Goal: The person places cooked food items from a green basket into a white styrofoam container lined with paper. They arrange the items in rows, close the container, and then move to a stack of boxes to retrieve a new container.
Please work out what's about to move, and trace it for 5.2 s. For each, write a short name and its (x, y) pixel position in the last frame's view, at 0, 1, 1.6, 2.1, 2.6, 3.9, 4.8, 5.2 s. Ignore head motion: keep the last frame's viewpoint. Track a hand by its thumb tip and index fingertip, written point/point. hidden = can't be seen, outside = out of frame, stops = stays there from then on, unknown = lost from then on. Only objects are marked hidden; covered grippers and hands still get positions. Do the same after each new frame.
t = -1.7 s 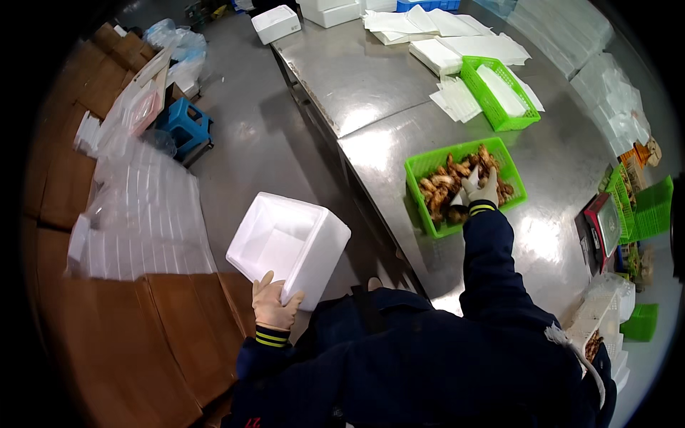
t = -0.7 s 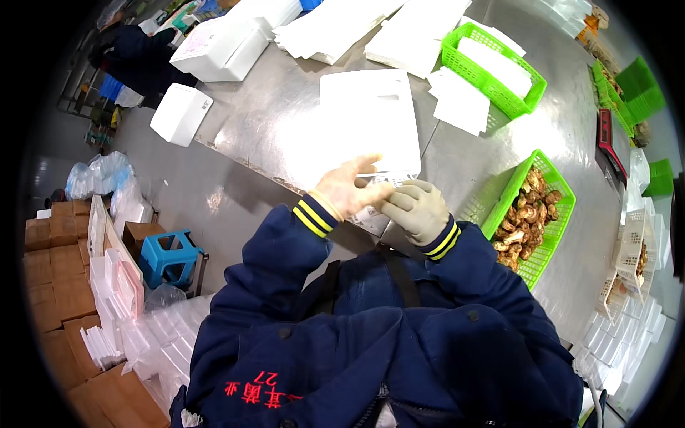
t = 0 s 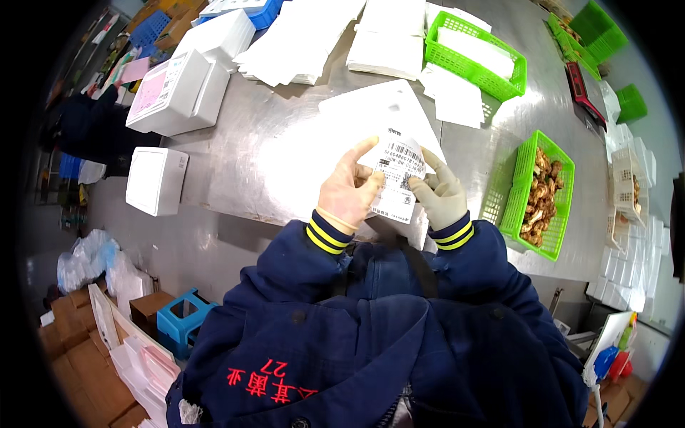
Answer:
white styrofoam box: (380, 134) (380, 134) (380, 134) (380, 134) (380, 134) (385, 157) (380, 148) (355, 125)
printed shipping label: (397, 177) (361, 199) (355, 202) (348, 208) (342, 215) (337, 238) (330, 217) (306, 188)
left hand: (381, 178)/(372, 144) (372, 179)/(384, 168) (367, 198)/(385, 162) (364, 209)/(383, 165) (354, 220)/(374, 174) (358, 232)/(312, 198) (342, 198)/(314, 150) (292, 159)/(286, 145)
right hand: (411, 180)/(417, 149) (378, 206)/(373, 195) (390, 201)/(379, 194) (386, 210)/(379, 209) (365, 220)/(357, 219) (396, 215)/(392, 195) (382, 206)/(378, 184) (360, 191)/(354, 162)

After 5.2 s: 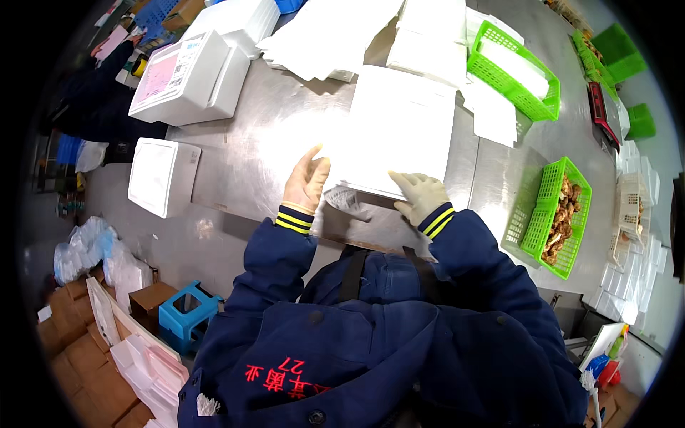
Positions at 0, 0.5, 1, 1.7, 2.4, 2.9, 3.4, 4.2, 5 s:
white styrofoam box: (398, 135) (395, 136) (396, 134) (398, 133) (406, 151) stops
printed shipping label: (345, 200) (340, 203) (343, 206) (348, 208) (354, 218) stops
left hand: (330, 166)/(318, 148) (349, 196)/(332, 176) (349, 197)/(335, 168) (355, 191)/(339, 149) (369, 177)/(346, 148) (306, 218)/(292, 203) (244, 293)/(236, 285) (167, 321)/(169, 319) (128, 325)/(132, 324)
right hand: (397, 203)/(393, 173) (384, 201)/(388, 185) (388, 201)/(392, 186) (386, 200)/(391, 186) (404, 200)/(417, 171) (362, 191)/(348, 180) (246, 273)/(256, 266) (129, 284)/(129, 287) (95, 300)/(103, 300)

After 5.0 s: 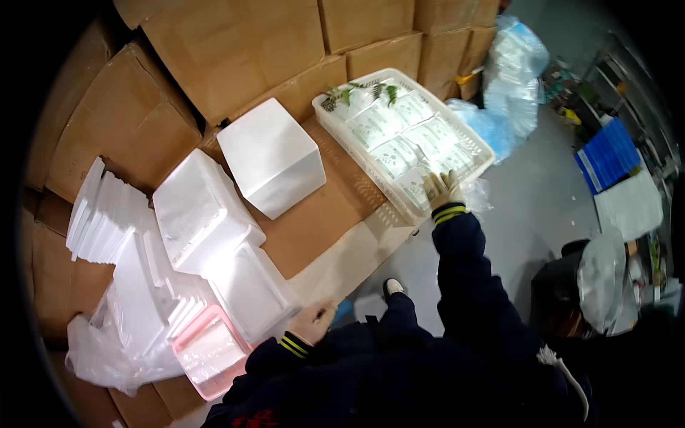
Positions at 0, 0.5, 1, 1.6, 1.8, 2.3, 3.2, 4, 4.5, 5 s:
white ice pack with green print: (445, 168) (430, 147) (305, 103) (154, 413) outside outside outside hidden hidden hidden
left hand: (332, 313)/(333, 302) (354, 300)/(347, 295) (318, 370)/(312, 362) outside outside outside outside outside stops
right hand: (453, 170)/(440, 173) (434, 152)/(432, 155) (324, 131)/(318, 121) (167, 414)/(165, 409) outside outside outside unknown

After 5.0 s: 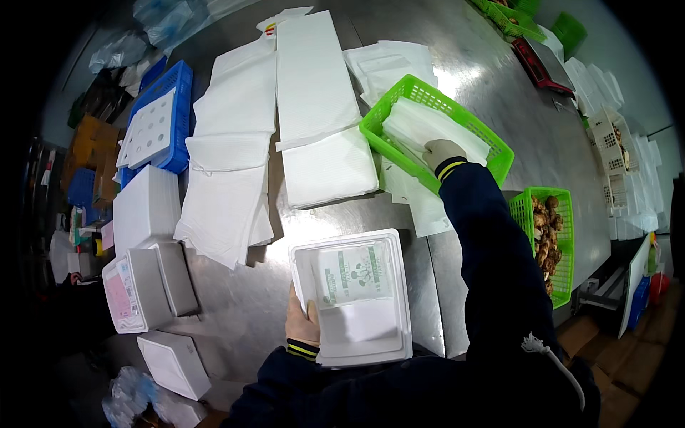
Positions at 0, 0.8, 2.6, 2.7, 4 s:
green basket of paper sheets: (437, 140) (424, 149) (423, 191) stops
white paper liner sheet: (436, 133) (427, 130) (411, 192) (412, 192) (415, 188)
left hand: (309, 303)/(295, 282) (314, 295)/(298, 274) (394, 218)/(396, 215) (394, 219)/(396, 214) (369, 229)/(370, 228)
right hand: (425, 154)/(426, 150) (458, 126)/(461, 124) (410, 236)/(417, 205) (410, 234)/(415, 204) (466, 119)/(466, 107)

